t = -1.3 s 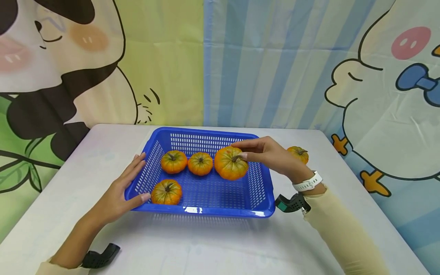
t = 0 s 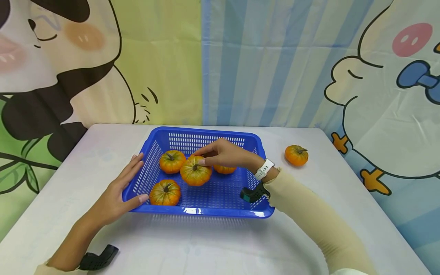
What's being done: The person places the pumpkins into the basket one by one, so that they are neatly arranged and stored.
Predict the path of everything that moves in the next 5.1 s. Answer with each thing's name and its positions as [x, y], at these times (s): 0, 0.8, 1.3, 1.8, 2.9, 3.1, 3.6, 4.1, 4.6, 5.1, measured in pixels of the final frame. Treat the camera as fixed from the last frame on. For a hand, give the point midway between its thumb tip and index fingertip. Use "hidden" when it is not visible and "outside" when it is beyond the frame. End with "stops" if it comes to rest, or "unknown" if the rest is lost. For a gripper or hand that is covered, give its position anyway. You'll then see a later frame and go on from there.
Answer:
small orange pumpkin: [196, 171] [195, 185] [198, 195] stops
right hand: [194, 161] [191, 175] [192, 185] [195, 184] [193, 169] [192, 165] [203, 158] [221, 145] [237, 141] [256, 138]

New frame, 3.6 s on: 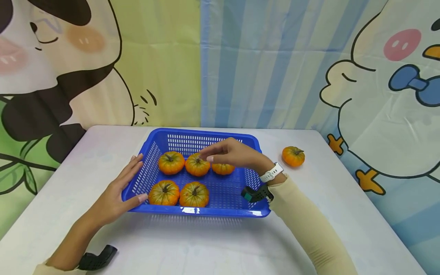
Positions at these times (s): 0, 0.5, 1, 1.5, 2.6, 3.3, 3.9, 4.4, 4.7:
right hand: [202, 158] [219, 146] [235, 142] [254, 139] [291, 134] [312, 133] [314, 141] [303, 149] [297, 152]

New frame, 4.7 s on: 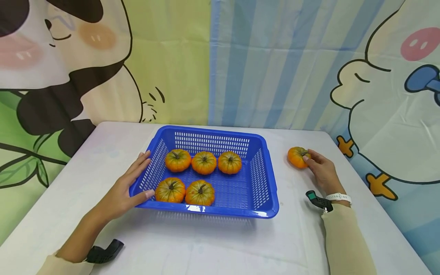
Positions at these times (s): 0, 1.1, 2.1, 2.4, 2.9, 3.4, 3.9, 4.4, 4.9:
small orange pumpkin: [298, 157] [296, 157] [292, 149] [291, 146] [287, 141] [280, 143] [274, 145] [269, 147] [264, 150]
right hand: [306, 153] [303, 153] [299, 145] [298, 141] [295, 136] [288, 137] [279, 139] [274, 141] [269, 143]

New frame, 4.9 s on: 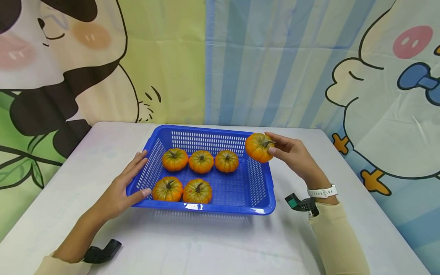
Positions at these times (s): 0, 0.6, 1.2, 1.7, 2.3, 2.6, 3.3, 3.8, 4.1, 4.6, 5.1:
small orange pumpkin: [260, 147] [251, 153] [247, 157] [242, 158] [237, 173] [235, 175] [232, 185] [230, 191] [227, 193] stops
right hand: [266, 141] [255, 147] [251, 150] [244, 152] [235, 164] [232, 166] [225, 177] [221, 183] stops

